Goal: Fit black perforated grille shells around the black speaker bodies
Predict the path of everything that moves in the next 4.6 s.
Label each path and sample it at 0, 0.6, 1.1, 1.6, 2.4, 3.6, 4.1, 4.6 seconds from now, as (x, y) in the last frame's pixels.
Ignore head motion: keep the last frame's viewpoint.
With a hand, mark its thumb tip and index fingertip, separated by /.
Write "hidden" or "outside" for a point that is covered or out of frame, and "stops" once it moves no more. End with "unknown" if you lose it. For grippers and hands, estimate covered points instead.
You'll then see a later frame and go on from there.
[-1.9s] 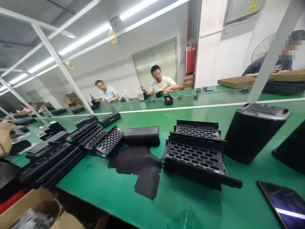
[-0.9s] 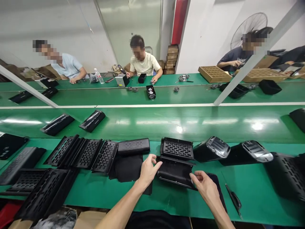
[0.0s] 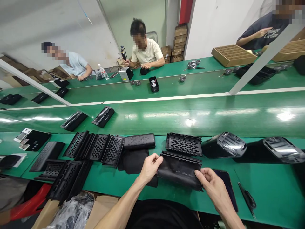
black perforated grille shell: (179, 172) (169, 173) (168, 175) (168, 175) (165, 184) (155, 164) (149, 165) (141, 167)
black speaker body: (269, 151) (269, 151) (269, 151) (269, 151) (269, 151) hidden hidden (149, 153)
black fabric sheet: (179, 172) (172, 172) (172, 174) (172, 174) (166, 185) (161, 164) (160, 162) (155, 162)
left hand: (163, 157)/(157, 164) (148, 163)/(150, 163) (145, 163)/(148, 163) (146, 168)/(149, 164) (152, 155)/(161, 167) (138, 148)/(169, 156) (128, 162)/(157, 155) (125, 169)/(145, 152)
right hand: (196, 170)/(200, 177) (185, 168)/(190, 179) (185, 170)/(188, 177) (188, 171)/(189, 172) (192, 175)/(189, 174) unknown

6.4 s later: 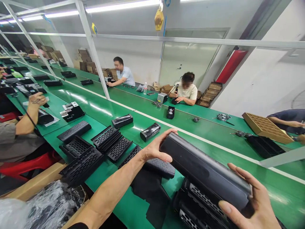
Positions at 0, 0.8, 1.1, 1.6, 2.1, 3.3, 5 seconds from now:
black perforated grille shell: (203, 183) (204, 181) (206, 179) hidden hidden (199, 186) (206, 160)
black speaker body: (206, 170) (205, 166) (208, 164) (212, 168) (202, 175) (198, 193) (206, 163)
left hand: (173, 163)/(177, 132) (173, 159)/(176, 125) (177, 160)/(179, 124) (176, 153)/(180, 138) (187, 186)/(184, 145) (177, 158)/(177, 165) (177, 153)/(171, 146)

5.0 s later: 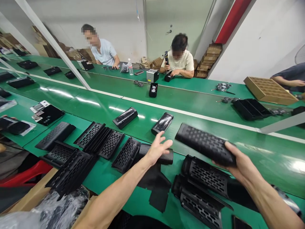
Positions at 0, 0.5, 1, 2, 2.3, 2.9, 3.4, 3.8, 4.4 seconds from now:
black perforated grille shell: (205, 143) (216, 145) (225, 147) stops
black perforated grille shell: (200, 204) (200, 204) (200, 204) (200, 204) (202, 208) (204, 208) (209, 206) (204, 207) (203, 206)
black speaker body: (205, 147) (214, 147) (221, 148) stops
black fabric sheet: (160, 193) (160, 191) (168, 192) (204, 200) (203, 201) (204, 205) (209, 206) (204, 207) (203, 206)
left hand: (171, 144)/(165, 134) (161, 188)/(160, 183) (165, 192)/(165, 193) (186, 187)/(186, 177) (186, 186)/(187, 180) (188, 186)/(183, 187) (188, 193)/(182, 184) (183, 184)/(178, 183) (181, 187)/(180, 180)

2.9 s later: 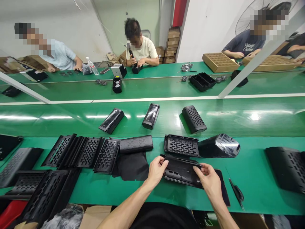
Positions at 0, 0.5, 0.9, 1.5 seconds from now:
black perforated grille shell: (182, 173) (179, 169) (175, 171) (172, 170)
black fabric sheet: (182, 170) (178, 169) (174, 171) (170, 170)
left hand: (167, 161)/(165, 164) (162, 166)/(158, 161) (156, 160)/(154, 161) (151, 163)/(153, 158)
right hand: (194, 166)/(200, 165) (196, 164)/(196, 162) (194, 166)/(194, 163) (190, 170)/(188, 165)

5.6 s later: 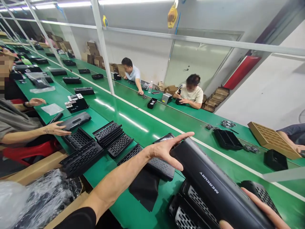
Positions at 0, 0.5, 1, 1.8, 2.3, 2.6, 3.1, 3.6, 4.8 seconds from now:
black perforated grille shell: hidden hidden hidden (198, 201) (200, 202) (199, 197) (198, 187) (193, 179) (225, 176)
black speaker body: (217, 188) (232, 189) (197, 182) (203, 187) (204, 188) (203, 184) (198, 190) (193, 183) (222, 176)
black fabric sheet: (145, 191) (145, 191) (145, 191) (145, 191) (145, 191) (145, 191) (145, 191) (145, 191) (146, 184)
left hand: (184, 171)/(191, 135) (179, 165)/(190, 149) (181, 183)/(178, 150) (175, 174)/(178, 151) (179, 179)/(178, 150) (181, 175)/(178, 152) (178, 166)/(180, 156) (175, 165)/(175, 150) (150, 204)/(148, 209)

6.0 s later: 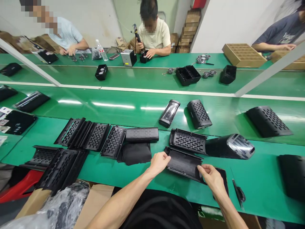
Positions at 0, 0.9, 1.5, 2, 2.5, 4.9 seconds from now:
black perforated grille shell: (184, 167) (181, 164) (181, 165) (179, 164) (178, 160) (131, 154)
black fabric sheet: (184, 164) (182, 163) (181, 165) (179, 164) (178, 161) hidden
left hand: (169, 158)/(168, 161) (162, 155)/(160, 152) (160, 158)/(160, 153) (156, 156)/(158, 150) (156, 152)/(158, 148) (132, 142)/(155, 125)
right hand: (199, 165)/(201, 167) (200, 161)/(199, 159) (203, 163)/(204, 161) (204, 164)/(206, 160) (202, 161)/(203, 158) unknown

